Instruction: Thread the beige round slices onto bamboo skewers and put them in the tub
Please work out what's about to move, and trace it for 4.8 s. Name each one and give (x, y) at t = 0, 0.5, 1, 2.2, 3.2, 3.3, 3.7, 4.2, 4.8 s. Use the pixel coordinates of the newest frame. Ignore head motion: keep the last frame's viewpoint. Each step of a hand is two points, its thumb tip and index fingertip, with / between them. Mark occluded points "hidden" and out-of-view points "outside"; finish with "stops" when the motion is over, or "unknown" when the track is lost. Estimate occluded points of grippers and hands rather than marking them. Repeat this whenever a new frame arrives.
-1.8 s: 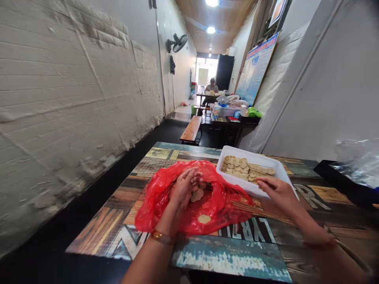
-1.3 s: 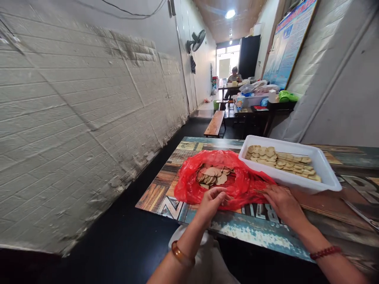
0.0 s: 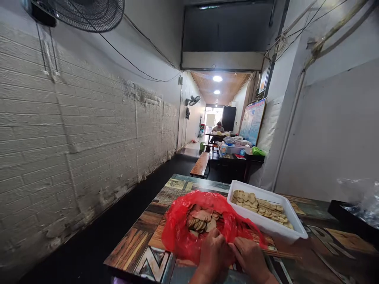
bamboo skewer: hidden hidden (222, 236) (228, 238) (222, 222) (221, 223) (225, 220) (225, 220) (229, 222)
left hand: (226, 243)/(225, 249) (204, 232)/(206, 236) (196, 233)/(198, 240) (201, 245)/(202, 254) (200, 220)/(202, 224) (202, 214)/(203, 216) (203, 215)/(203, 215) (203, 211)/(202, 212) (220, 216)/(219, 214)

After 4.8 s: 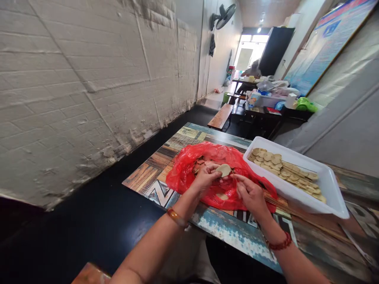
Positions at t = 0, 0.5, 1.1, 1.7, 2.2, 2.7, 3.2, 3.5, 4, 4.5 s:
bamboo skewer: (236, 179) (228, 188) (226, 190) (226, 189) (227, 191) (229, 191) (227, 189) stops
beige round slice: (224, 170) (220, 176) (220, 176) (221, 177) (220, 178) (220, 178) (221, 178) stops
left hand: (224, 173)/(225, 170) (220, 179)/(219, 176) (220, 180)/(219, 176) (222, 181)/(221, 178) (222, 182)/(220, 175) unknown
right hand: (237, 183)/(231, 176) (230, 193)/(222, 186) (228, 192)/(221, 185) (228, 192)/(221, 185) (228, 192)/(223, 191) (229, 192)/(223, 190) (228, 192)/(221, 186) (228, 191)/(221, 186) (228, 191)/(221, 188) (228, 190)/(223, 188)

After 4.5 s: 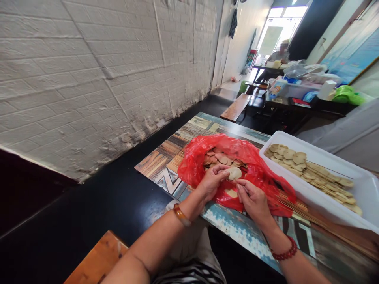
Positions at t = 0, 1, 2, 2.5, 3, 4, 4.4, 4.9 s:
bamboo skewer: (237, 184) (237, 184) (237, 184) (238, 185) (239, 184) (242, 182) (245, 182) (247, 183)
beige round slice: (234, 174) (234, 173) (233, 172) (231, 170) (236, 175) (238, 175) (241, 174) (243, 173)
left hand: (231, 173)/(231, 170) (234, 173)/(232, 174) (232, 172)/(233, 175) (231, 170)/(231, 175) (237, 176)/(236, 180) (229, 163)/(231, 163) (225, 154)/(225, 156) (221, 156)/(219, 154)
right hand: (238, 185)/(232, 183) (238, 186)/(232, 184) (236, 185)/(233, 189) (236, 187)/(234, 192) (237, 184)/(236, 192) (242, 183)/(243, 192) (246, 182)/(245, 192) (248, 183)/(247, 193)

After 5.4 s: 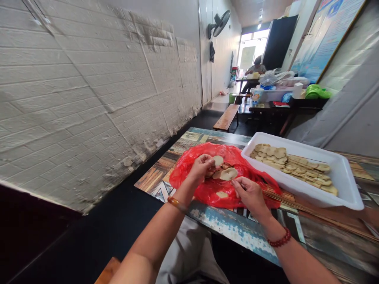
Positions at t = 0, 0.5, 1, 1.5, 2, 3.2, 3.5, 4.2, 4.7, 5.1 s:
left hand: (216, 160)/(213, 160) (219, 161)/(218, 160) (218, 162)/(218, 161) (220, 163)/(219, 163) (223, 166)/(221, 164) (219, 162)/(220, 165) (218, 162)/(219, 165) (220, 163)/(222, 166) stops

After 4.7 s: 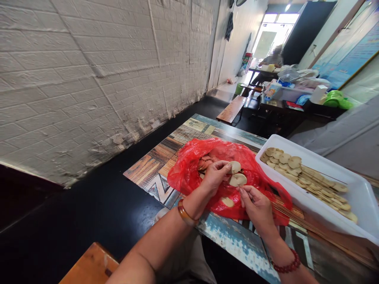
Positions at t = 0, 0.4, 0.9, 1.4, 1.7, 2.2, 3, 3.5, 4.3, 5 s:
bamboo skewer: (239, 187) (240, 188) (243, 186) (241, 184) (240, 184) (242, 182) (236, 185) (237, 186) (237, 185) (252, 182)
beige round slice: (238, 180) (237, 180) (240, 178) (235, 175) (236, 175) (238, 173) (233, 173) (235, 175) (235, 175) (250, 175)
beige round slice: (235, 167) (236, 168) (239, 168) (233, 166) (235, 165) (238, 162) (229, 163) (231, 166) (231, 166) (247, 166)
left hand: (234, 165)/(234, 167) (235, 167)/(233, 170) (234, 164)/(235, 170) (236, 167)/(234, 170) (234, 166)/(232, 171) (235, 162)/(236, 162) (233, 163)/(235, 165) (234, 166)/(237, 169) (234, 164)/(236, 167) (225, 159)/(226, 157)
right hand: (240, 190)/(238, 194) (241, 190)/(239, 196) (243, 187)/(239, 191) (242, 188)/(237, 192) (243, 188)/(238, 191) (243, 186)/(239, 190) (238, 191)/(235, 196) (239, 190)/(237, 198) (238, 189)/(237, 199) (253, 185)/(249, 192)

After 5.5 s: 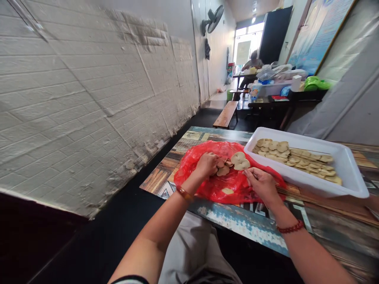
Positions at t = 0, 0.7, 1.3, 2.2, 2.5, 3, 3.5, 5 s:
bamboo skewer: (246, 170) (247, 171) (246, 172) (244, 172) (246, 168) (247, 167) (244, 168) (238, 176)
beige round slice: (242, 164) (243, 165) (242, 166) (241, 166) (243, 163) (244, 162) (241, 164) (235, 172)
beige round slice: (238, 158) (238, 159) (237, 159) (236, 159) (239, 156) (240, 155) (238, 158) (230, 166)
beige round slice: hidden hidden hidden (219, 160) (221, 154) (222, 153) (222, 156) (215, 148)
right hand: (246, 171)/(246, 180) (247, 171)/(247, 180) (245, 171)/(245, 180) (244, 171)/(245, 180) (246, 169)/(246, 176) (247, 167)/(245, 173) (244, 169)/(243, 176) (237, 177)/(238, 186)

